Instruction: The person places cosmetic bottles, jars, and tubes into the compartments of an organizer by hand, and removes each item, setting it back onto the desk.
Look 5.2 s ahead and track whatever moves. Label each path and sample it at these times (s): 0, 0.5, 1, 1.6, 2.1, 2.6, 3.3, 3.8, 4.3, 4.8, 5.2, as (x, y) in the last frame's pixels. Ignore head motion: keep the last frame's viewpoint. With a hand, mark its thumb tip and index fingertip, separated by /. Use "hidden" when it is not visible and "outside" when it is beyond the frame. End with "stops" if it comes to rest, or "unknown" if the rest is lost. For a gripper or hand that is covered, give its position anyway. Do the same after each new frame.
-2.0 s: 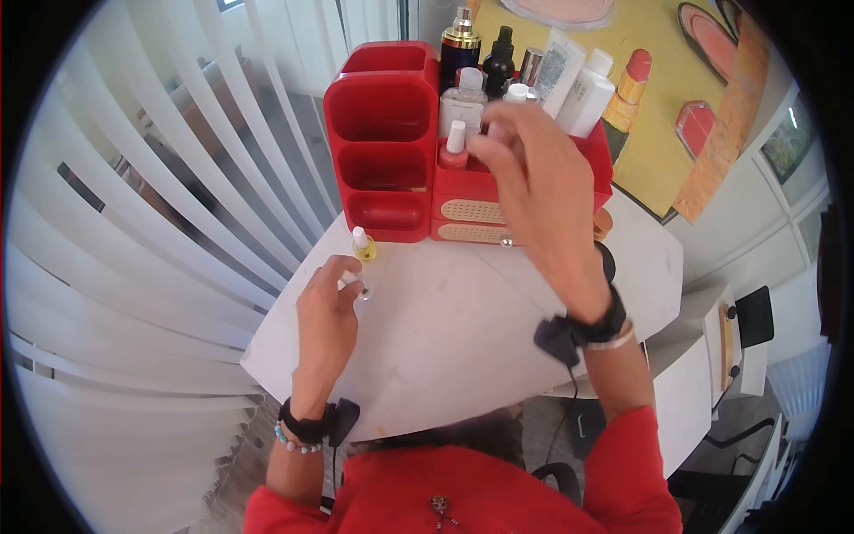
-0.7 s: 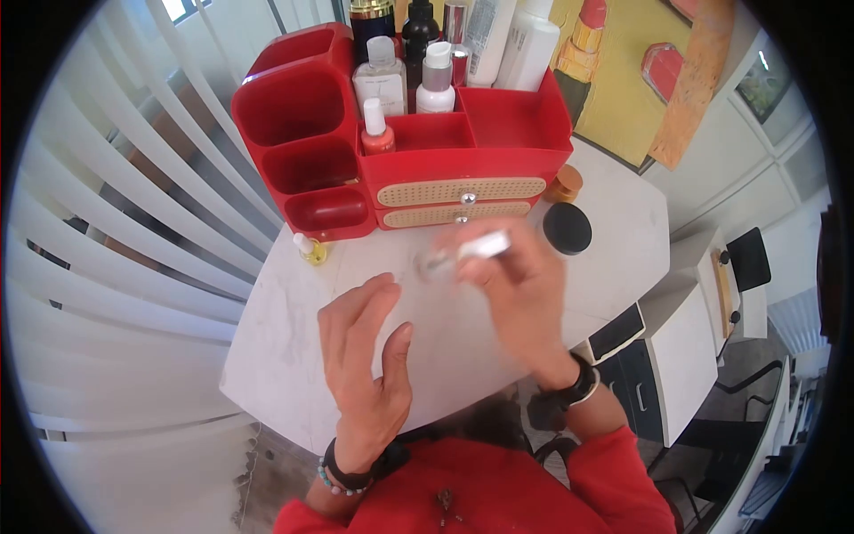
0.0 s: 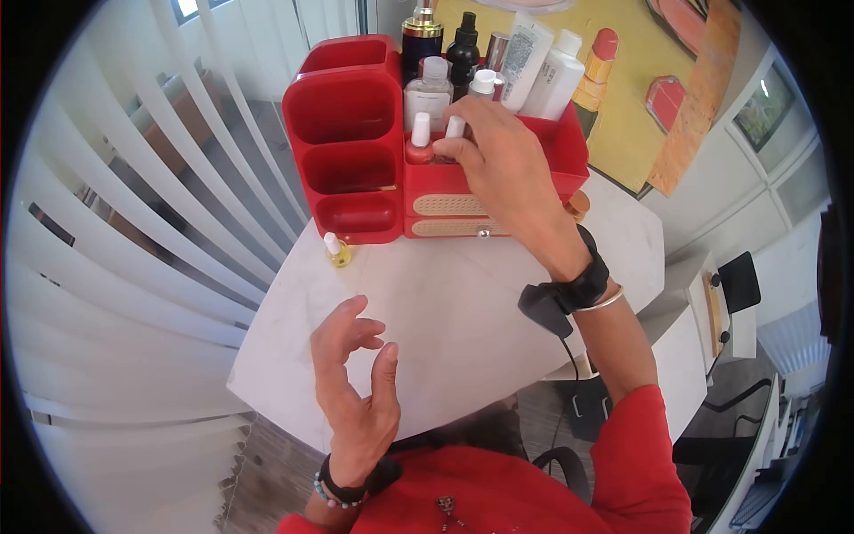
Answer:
yellow nail polish bottle: (338, 251) (332, 244) (352, 300) (428, 316) (501, 126) (485, 148) stops
cream jar with black lid: (574, 249) (574, 249) (574, 249) (574, 249) (574, 249) (574, 249) (574, 249) (574, 249) (577, 251) (566, 291) (521, 318)
left hand: (385, 348)/(360, 310) (375, 351)/(347, 312) (368, 331)/(327, 291) (437, 338)/(422, 297) (425, 338)/(399, 297) (399, 337)/(383, 307) (450, 335)/(430, 307) (455, 334)/(441, 310) (483, 337)/(468, 314) (519, 353)/(480, 302) (538, 369)/(472, 289)
right hand: (447, 141)/(456, 117) (340, 260)/(330, 239) (359, 286)/(365, 273) (452, 301)/(451, 289) (518, 111)/(522, 102) (561, 124)/(569, 108) (570, 208)/(575, 190) (583, 223)/(597, 201) (564, 264)/(583, 230) (556, 310)/(571, 259) (505, 352)/(523, 279)

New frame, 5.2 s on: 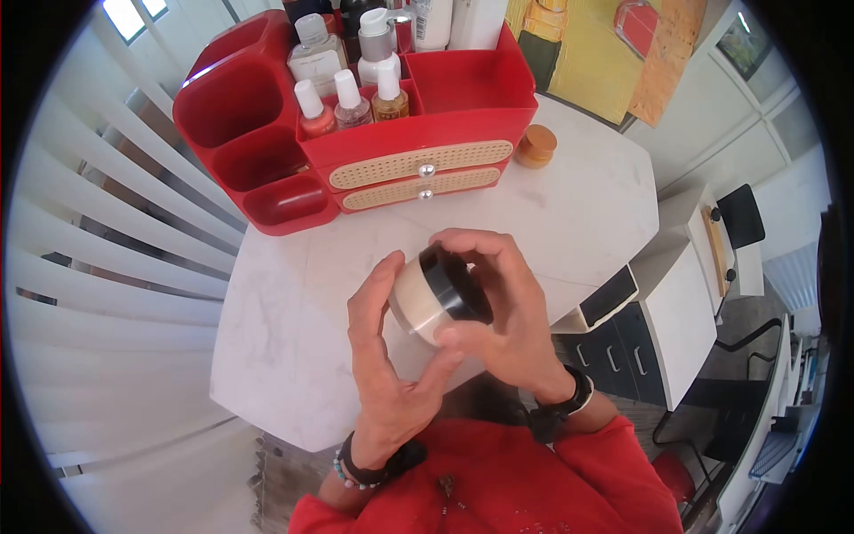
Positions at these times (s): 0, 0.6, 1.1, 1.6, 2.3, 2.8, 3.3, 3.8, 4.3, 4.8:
cream jar with black lid: (439, 295) (416, 299) (414, 295) (425, 295) (435, 301) (446, 299) (470, 311) (455, 293) (494, 173) (459, 58)
left hand: (475, 351)/(385, 265) (406, 351)/(358, 269) (435, 350)/(365, 276) (460, 353)/(390, 278) (478, 353)/(407, 283) (479, 348)/(435, 309) (501, 338)/(467, 329) (479, 343)/(404, 288) (441, 339)/(417, 309) (418, 348)/(414, 349)
right hand: (429, 334)/(447, 244) (412, 356)/(428, 253) (434, 364)/(425, 248) (465, 365)/(441, 245) (484, 368)/(449, 251) (486, 389)/(453, 253) (535, 395)/(472, 264) (464, 363)/(451, 242) (482, 243)/(512, 111) (436, 72)/(468, 17)

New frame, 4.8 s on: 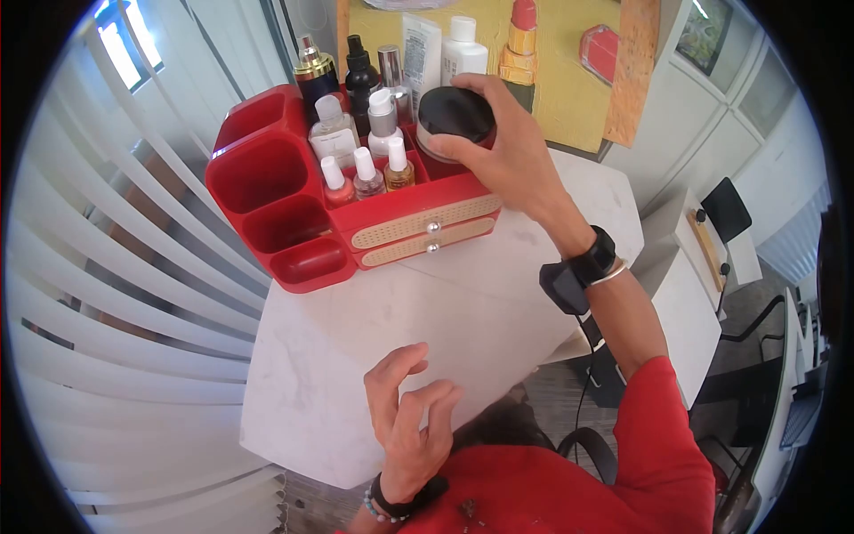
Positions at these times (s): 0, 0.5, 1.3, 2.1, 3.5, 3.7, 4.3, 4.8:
cream jar with black lid: (455, 125) (453, 139) (450, 148) stops
small amber jar: (522, 194) (522, 194) (522, 194) (529, 207) (459, 112) (461, 109) stops
left hand: (447, 384)/(445, 383) (440, 385)/(431, 385) (459, 381)/(452, 380) (482, 363)/(475, 352) (421, 357)/(375, 313) (413, 358)/(371, 316) (435, 357)/(412, 320) (435, 361)/(427, 337)
right hand: (439, 143)/(460, 88) (443, 158)/(459, 105) (535, 185)/(543, 161) (528, 208)/(540, 186) (458, 112)/(463, 88) (457, 108)/(468, 79) (479, 169)/(477, 139) (398, 171)/(395, 151)

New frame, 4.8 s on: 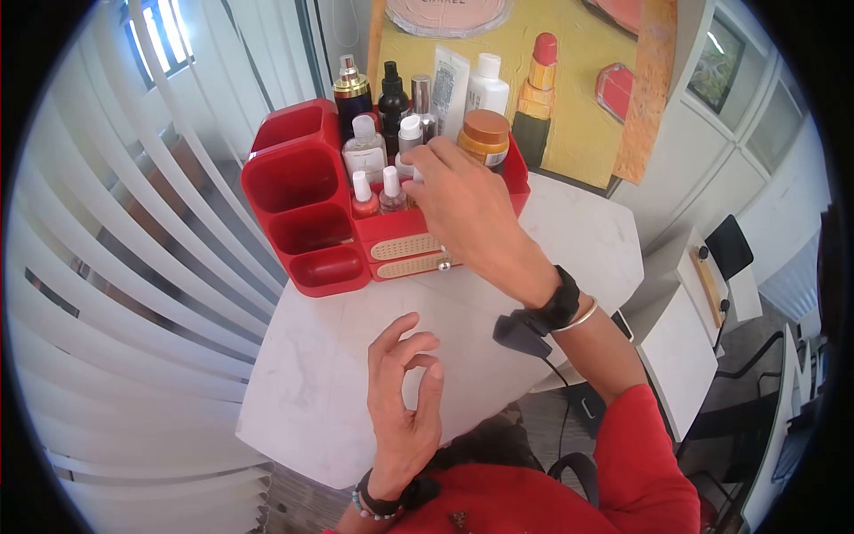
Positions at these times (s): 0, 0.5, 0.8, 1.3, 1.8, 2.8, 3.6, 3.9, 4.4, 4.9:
clear nail polish bottle: (392, 194) (392, 194) (392, 194) (392, 194) (392, 194) (392, 194) (403, 253) (373, 329) (338, 355) hidden
yellow nail polish bottle: (418, 178) (418, 189) (433, 184) (422, 225) (304, 348) (297, 317) stops
left hand: (439, 361)/(433, 339) (436, 366)/(433, 348) (445, 367)/(444, 350) (424, 358)/(395, 320) (298, 367)/(287, 337) (283, 371)/(255, 344) (339, 358)/(310, 328) (377, 359)/(334, 328) (335, 376)/(317, 351) (265, 402)/(247, 384)
right hand: (420, 187)/(419, 169) (423, 184)/(418, 176) (438, 178)/(433, 160) (432, 211)/(435, 189) (293, 341)/(290, 324) (308, 261)/(299, 255) (404, 235)/(409, 220) (374, 320)/(374, 301) (345, 352)/(335, 332) (294, 350)/(274, 337)

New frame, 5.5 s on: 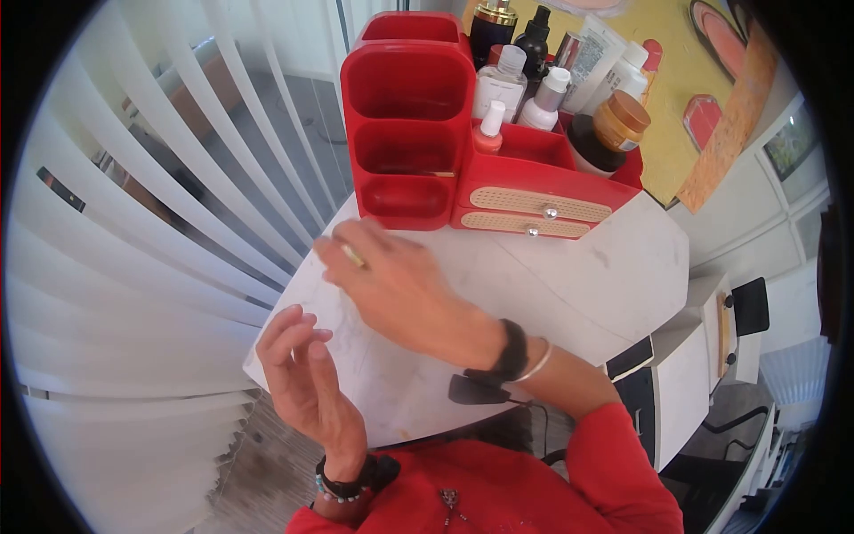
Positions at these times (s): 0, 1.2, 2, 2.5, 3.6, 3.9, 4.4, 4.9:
coral nail polish bottle: (488, 131) (459, 294) (376, 318) hidden (328, 302) stops
white pump bottle with silver collar: (544, 101) (544, 101) (544, 101) (544, 101) (539, 109) (592, 134) (484, 315) (492, 319)
left hand: (313, 344)/(308, 322) (466, 330)/(428, 283) (339, 365)/(315, 325) (289, 370)/(268, 343) (364, 359)/(365, 341) (400, 346)/(389, 318) (490, 361)/(441, 297) (484, 357)/(446, 301)
right hand: (355, 278)/(334, 250) (503, 270)/(501, 264) (389, 324)/(389, 314) (338, 316)/(321, 295) (545, 93)/(551, 71) (635, 138)/(653, 111) (526, 306)/(530, 261) (542, 309)/(536, 277)

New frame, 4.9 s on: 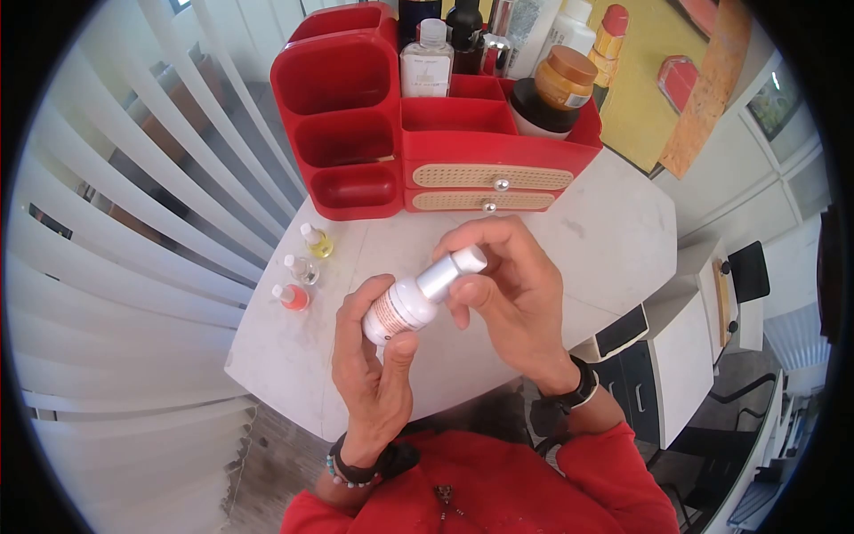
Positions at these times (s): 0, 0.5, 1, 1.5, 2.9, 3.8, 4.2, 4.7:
white pump bottle with silver collar: (416, 296) (401, 290) (343, 238) (325, 231) stops
flat clear bottle with white label: (426, 63) (426, 63) (426, 63) (426, 63) (390, 248) (383, 308) (363, 305) (309, 265)
left hand: (413, 334)/(381, 283) (380, 324)/(379, 278) (336, 322)/(316, 288) (339, 325)/(326, 300) (402, 321)/(311, 265) (390, 347)/(350, 295) (374, 340)/(330, 294) (334, 348)/(285, 308)
right hand: (455, 281)/(455, 250) (429, 276)/(433, 246) (366, 239)/(358, 212) (343, 232)/(331, 206) (441, 206)/(458, 176) (407, 284)/(406, 258) (375, 285)/(377, 254) (320, 282)/(307, 254)

